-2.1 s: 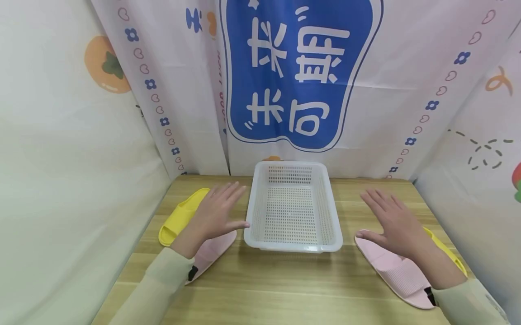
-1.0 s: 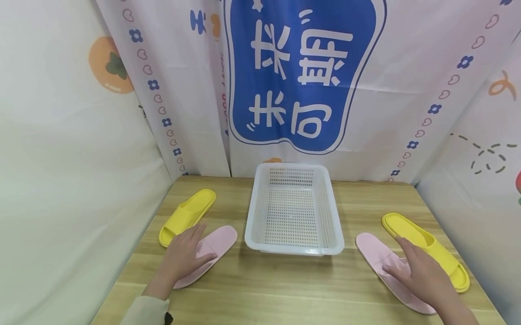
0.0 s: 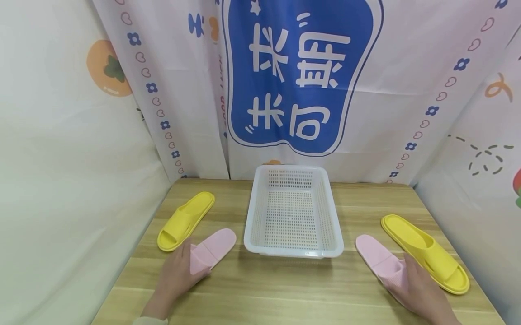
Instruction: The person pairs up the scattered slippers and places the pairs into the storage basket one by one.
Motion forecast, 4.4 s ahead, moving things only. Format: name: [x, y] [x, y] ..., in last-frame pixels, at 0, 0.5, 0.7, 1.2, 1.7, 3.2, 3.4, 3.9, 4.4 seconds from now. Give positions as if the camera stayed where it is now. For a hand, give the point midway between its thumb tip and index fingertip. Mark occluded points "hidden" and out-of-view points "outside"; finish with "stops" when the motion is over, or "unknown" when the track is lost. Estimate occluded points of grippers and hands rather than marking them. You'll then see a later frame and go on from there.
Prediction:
pink slipper: [204, 257] [204, 257] [204, 257] [205, 257] [206, 256] [202, 239] [201, 234] [205, 227] [210, 219]
pink slipper: [393, 272] [393, 271] [393, 271] [393, 272] [394, 271] [398, 250] [399, 247] [402, 236] [404, 228]
left hand: [195, 254] [191, 258] [190, 259] [191, 261] [192, 259] [187, 243] [187, 240] [190, 230] [196, 223]
right hand: [384, 268] [383, 276] [383, 278] [385, 277] [385, 277] [396, 258] [397, 256] [404, 243] [406, 235]

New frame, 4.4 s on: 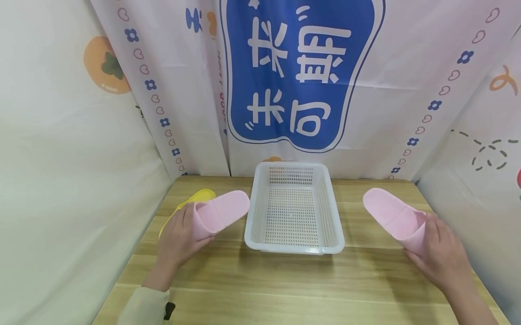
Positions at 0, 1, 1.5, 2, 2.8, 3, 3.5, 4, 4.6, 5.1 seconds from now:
pink slipper: [210, 217] [228, 206] [238, 205] [246, 203] [252, 202] [254, 201] [263, 200] [269, 201] [274, 202] [276, 203]
pink slipper: [405, 225] [398, 215] [391, 212] [383, 211] [370, 208] [366, 208] [356, 207] [346, 208] [337, 210] [331, 212]
left hand: [196, 221] [214, 208] [224, 207] [232, 204] [240, 202] [243, 202] [251, 202] [258, 203] [264, 203] [269, 205]
right hand: [408, 231] [403, 223] [395, 220] [385, 217] [372, 215] [369, 213] [358, 212] [350, 214] [341, 217] [336, 219]

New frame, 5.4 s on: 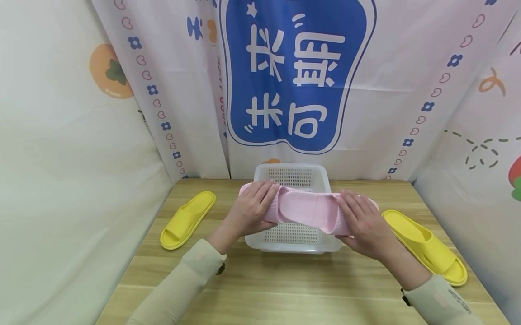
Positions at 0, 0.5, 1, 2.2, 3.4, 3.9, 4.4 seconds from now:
pink slipper: [276, 203] [278, 206] [279, 207] [283, 211] [289, 213] stops
pink slipper: [326, 211] [322, 212] [318, 214] [312, 215] stops
left hand: [271, 205] [275, 208] [276, 208] [281, 210] [285, 211] stops
right hand: [329, 218] [325, 218] [319, 219] [312, 218] [305, 218] stops

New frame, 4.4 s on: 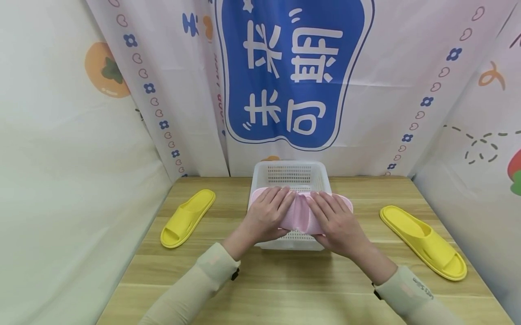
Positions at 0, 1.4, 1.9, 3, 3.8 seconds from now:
pink slipper: [308, 213] [307, 217] [306, 221] [304, 226] [302, 226]
right hand: [301, 216] [304, 223] [306, 232] [302, 238] [300, 235]

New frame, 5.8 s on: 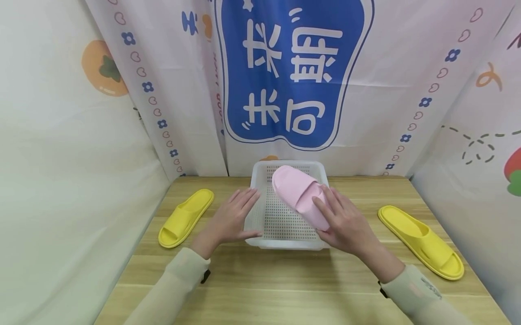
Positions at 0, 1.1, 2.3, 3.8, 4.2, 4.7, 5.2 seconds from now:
left hand: [253, 214] [246, 223] unknown
right hand: [309, 214] [300, 206] [292, 200] [288, 198] [288, 201] [288, 202] [288, 206]

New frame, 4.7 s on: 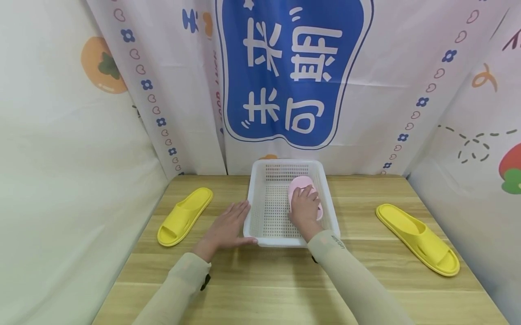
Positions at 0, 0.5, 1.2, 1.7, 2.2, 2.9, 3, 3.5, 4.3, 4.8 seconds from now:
right hand: [288, 200] [288, 205] [288, 206] [287, 206] [288, 206] [285, 204] [284, 203] [289, 196] [298, 195] [310, 202]

